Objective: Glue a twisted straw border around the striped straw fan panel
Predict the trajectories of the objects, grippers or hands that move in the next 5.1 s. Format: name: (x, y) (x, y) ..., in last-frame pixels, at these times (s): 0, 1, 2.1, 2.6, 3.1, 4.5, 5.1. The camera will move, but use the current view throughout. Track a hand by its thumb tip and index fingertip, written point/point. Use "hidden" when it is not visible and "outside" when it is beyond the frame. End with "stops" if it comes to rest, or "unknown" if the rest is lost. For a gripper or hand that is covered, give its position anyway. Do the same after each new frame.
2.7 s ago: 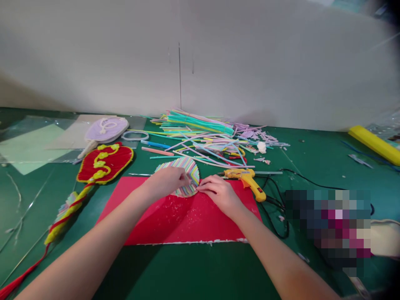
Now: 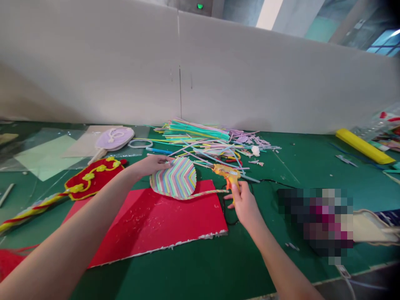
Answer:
striped straw fan panel with twisted border: (174, 178) (184, 182) (184, 177) (186, 176) (183, 175) stops
yellow hot glue gun: (229, 175) (229, 183) (238, 180) (241, 179) (247, 177) (228, 174) (230, 173)
red rectangular mat: (153, 222) (140, 223) stops
left hand: (177, 166)/(177, 164) (193, 188)/(196, 190) (183, 193)/(195, 187) (189, 190)/(199, 185) (189, 189)/(195, 189) (188, 188)/(191, 188) (187, 187)/(190, 188)
right hand: (233, 182)/(232, 186) (228, 196)/(234, 184) (235, 192)/(241, 188) (236, 191)/(241, 188) (242, 189)/(246, 189) (229, 186)/(231, 179) (232, 186)/(233, 177)

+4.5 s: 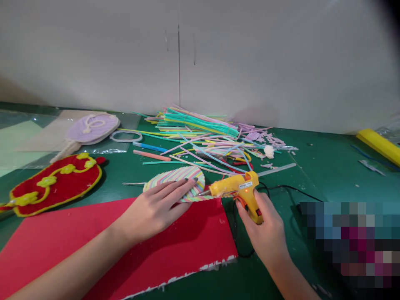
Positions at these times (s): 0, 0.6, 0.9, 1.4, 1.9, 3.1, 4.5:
striped straw fan panel with twisted border: (177, 182) (176, 182) (176, 182) (177, 182) (177, 182) (179, 184) (183, 200)
yellow hot glue gun: (241, 187) (243, 187) (244, 187) (245, 187) (245, 186) (247, 184) (264, 191)
left hand: (184, 206)/(189, 204) (183, 206)/(187, 204) (184, 205)/(190, 201) (183, 206)/(188, 203) (182, 207)/(186, 205) (183, 211)/(187, 210) (189, 240)/(195, 232)
right hand: (241, 204)/(242, 192) (244, 203)/(246, 190) (245, 202)/(249, 189) (247, 202)/(249, 189) (248, 201)/(250, 189) (247, 198)/(252, 187) (222, 248)/(221, 237)

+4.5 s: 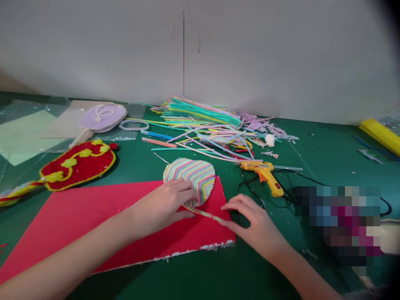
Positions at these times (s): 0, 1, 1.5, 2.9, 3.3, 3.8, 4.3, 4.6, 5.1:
left hand: (196, 211)/(200, 204) (195, 207)/(200, 206) (196, 205)/(200, 206) (198, 197)/(209, 194) (200, 197)/(209, 193) (198, 196)/(207, 193) (195, 198)/(207, 192) (197, 200)/(207, 192) (200, 198)/(204, 192)
right hand: (224, 218)/(223, 210) (226, 194)/(220, 196) (222, 191)/(215, 192) (217, 188)/(209, 189) (215, 189)/(209, 189) (210, 185)/(211, 187) stops

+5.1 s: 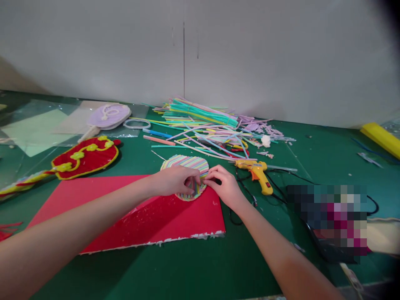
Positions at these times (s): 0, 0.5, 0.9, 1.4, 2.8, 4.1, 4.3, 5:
left hand: (194, 192)/(199, 187) (195, 191)/(195, 183) (197, 188)/(193, 184) (197, 187)/(193, 184) (199, 184)/(194, 183) (199, 185)/(194, 183) (197, 184)/(194, 184) (185, 193)/(187, 193)

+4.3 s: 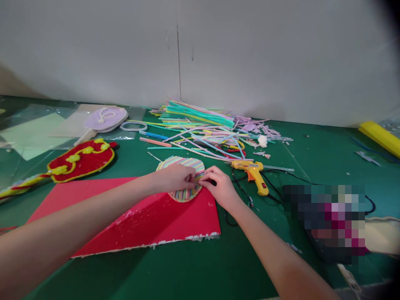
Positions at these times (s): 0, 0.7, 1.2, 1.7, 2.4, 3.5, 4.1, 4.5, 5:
left hand: (193, 186)/(189, 185) (180, 195)/(182, 194) (178, 194)/(179, 194) (180, 193)/(182, 194) (184, 191)/(183, 194) (179, 193)/(181, 192) (178, 195)/(179, 193) (180, 194)/(179, 193) (183, 192)/(181, 193)

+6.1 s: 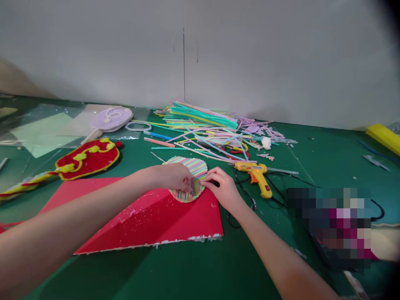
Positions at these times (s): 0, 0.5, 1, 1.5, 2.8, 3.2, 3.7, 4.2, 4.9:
left hand: (190, 192)/(187, 193) (194, 191)/(186, 192) (187, 184)/(183, 187) (179, 193)/(181, 192) (181, 193)/(181, 193) (184, 192)/(182, 193) (186, 193)/(182, 192) (190, 193)/(184, 192) (193, 189)/(184, 191)

